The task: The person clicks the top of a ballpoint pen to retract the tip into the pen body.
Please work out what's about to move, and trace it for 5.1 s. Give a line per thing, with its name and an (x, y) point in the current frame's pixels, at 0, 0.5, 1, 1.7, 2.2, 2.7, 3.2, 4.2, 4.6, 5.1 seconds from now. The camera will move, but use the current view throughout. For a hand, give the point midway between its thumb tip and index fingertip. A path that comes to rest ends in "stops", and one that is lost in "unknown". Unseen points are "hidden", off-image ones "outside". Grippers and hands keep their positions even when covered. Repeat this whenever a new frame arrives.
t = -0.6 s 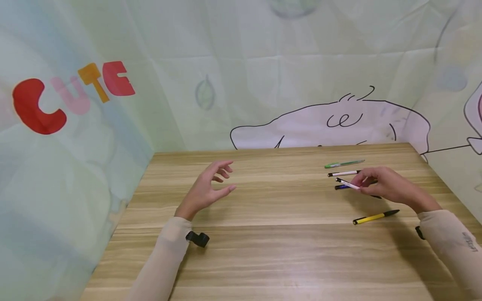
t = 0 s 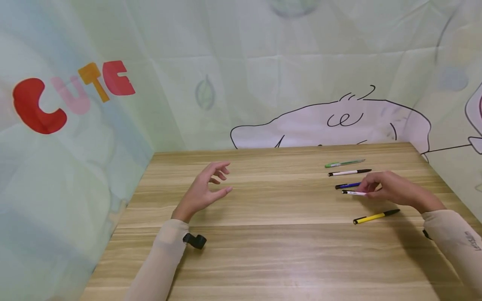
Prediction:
yellow pen with black grip: (376, 217) (376, 217) (376, 217) (376, 217) (376, 217) (376, 216) (374, 212) (358, 193) (355, 189) (349, 182)
left hand: (222, 177) (223, 177) (222, 178) (222, 177) (223, 177) (224, 178) (225, 177) (230, 175) (234, 174) (240, 172)
right hand: (351, 195) (352, 199) (350, 198) (356, 204) (363, 214) (364, 216) (361, 213) (347, 193) (344, 189) (338, 185)

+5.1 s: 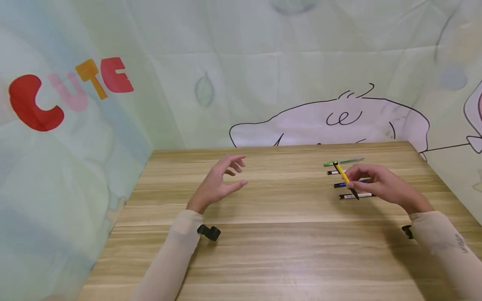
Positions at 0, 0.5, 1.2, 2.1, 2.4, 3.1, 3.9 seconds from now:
yellow pen with black grip: (346, 181) (341, 173) (333, 167) (323, 165) (320, 165) (316, 165) (314, 164)
left hand: (238, 170) (242, 168) (257, 164) (281, 163) (289, 163) (299, 159) (305, 158)
right hand: (336, 183) (329, 177) (319, 171) (310, 168) (307, 167) (304, 166) (302, 165)

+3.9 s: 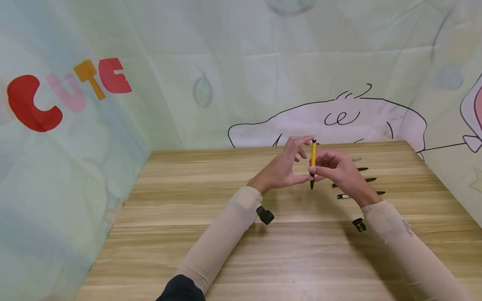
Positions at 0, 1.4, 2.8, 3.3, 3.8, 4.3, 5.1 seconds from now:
yellow pen with black grip: (313, 164) (312, 160) (319, 167) (322, 169) (328, 177) (340, 191) (355, 204)
left hand: (303, 158) (303, 155) (263, 161) (250, 164) (238, 168) (228, 172) (221, 173)
right hand: (300, 165) (299, 164) (307, 169) (309, 171) (315, 178) (327, 192) (343, 204)

